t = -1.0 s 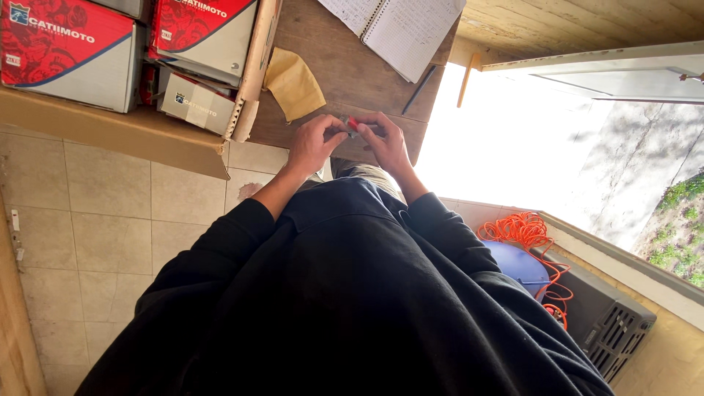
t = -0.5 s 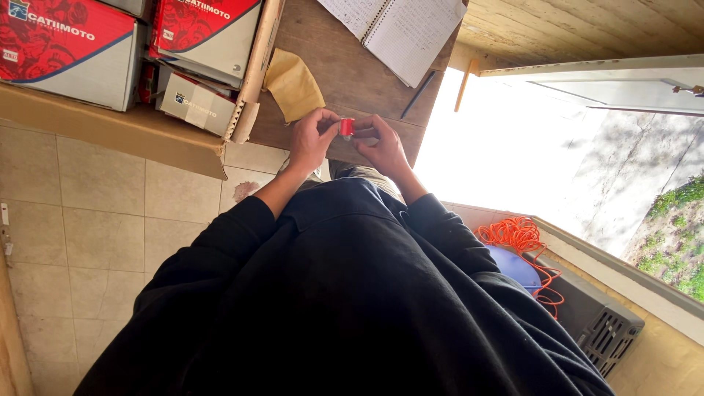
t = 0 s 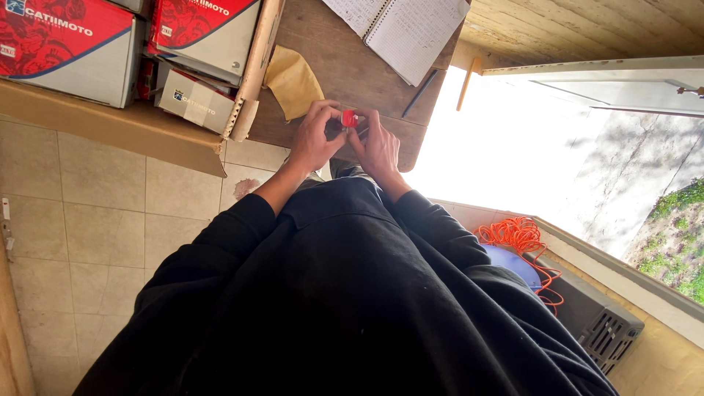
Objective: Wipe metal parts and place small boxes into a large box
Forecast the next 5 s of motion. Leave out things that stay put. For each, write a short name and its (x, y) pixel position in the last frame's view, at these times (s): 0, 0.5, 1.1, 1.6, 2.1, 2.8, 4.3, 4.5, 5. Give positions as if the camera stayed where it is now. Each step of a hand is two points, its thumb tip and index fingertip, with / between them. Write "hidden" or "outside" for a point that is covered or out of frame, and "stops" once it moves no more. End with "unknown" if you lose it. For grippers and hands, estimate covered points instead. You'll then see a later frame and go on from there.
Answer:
small red and grey parts box: (350, 119) (350, 126) (353, 126) (352, 126) (349, 125) (351, 117) (365, 80) (362, 86) (276, 78)
yellow wiping cloth: (293, 81) (293, 81) (293, 81) (293, 81) (293, 81) (337, 110) (318, 72) stops
left hand: (347, 136)/(341, 122) (346, 131)/(341, 125) (348, 133)/(343, 116) (348, 134)/(343, 115) (345, 141)/(343, 115) (334, 123)/(328, 110) (358, 112)/(344, 85) (361, 121)/(334, 88) (245, 120)/(223, 105)
right hand: (350, 131)/(357, 115) (348, 134)/(349, 112) (346, 132)/(352, 117) (342, 131)/(349, 116) (339, 124)/(349, 116) (327, 127)/(327, 112) (382, 89)/(387, 65) (378, 100)/(394, 65) (254, 123)/(295, 52)

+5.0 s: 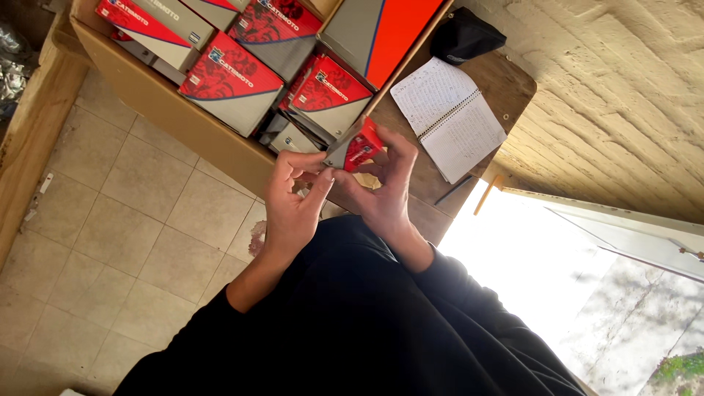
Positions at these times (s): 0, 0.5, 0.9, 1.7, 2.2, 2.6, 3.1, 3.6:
small red and grey parts box: (354, 148) (306, 126) (300, 141) (296, 139) (283, 150) (280, 146) (278, 125) (276, 104)
left hand: (336, 171)/(324, 157) (249, 130)/(249, 115) (246, 137)/(250, 119) (252, 136)/(263, 107) (257, 114)/(259, 100) (268, 110)/(262, 97) (278, 140)/(277, 117) (299, 377)/(290, 369)
right hand: (339, 175)/(387, 137) (270, 130)/(310, 106) (253, 140)/(294, 120) (254, 124)/(286, 110) (270, 128)/(284, 122) (278, 125)/(287, 123) (304, 110)/(306, 98) (422, 185)/(399, 191)

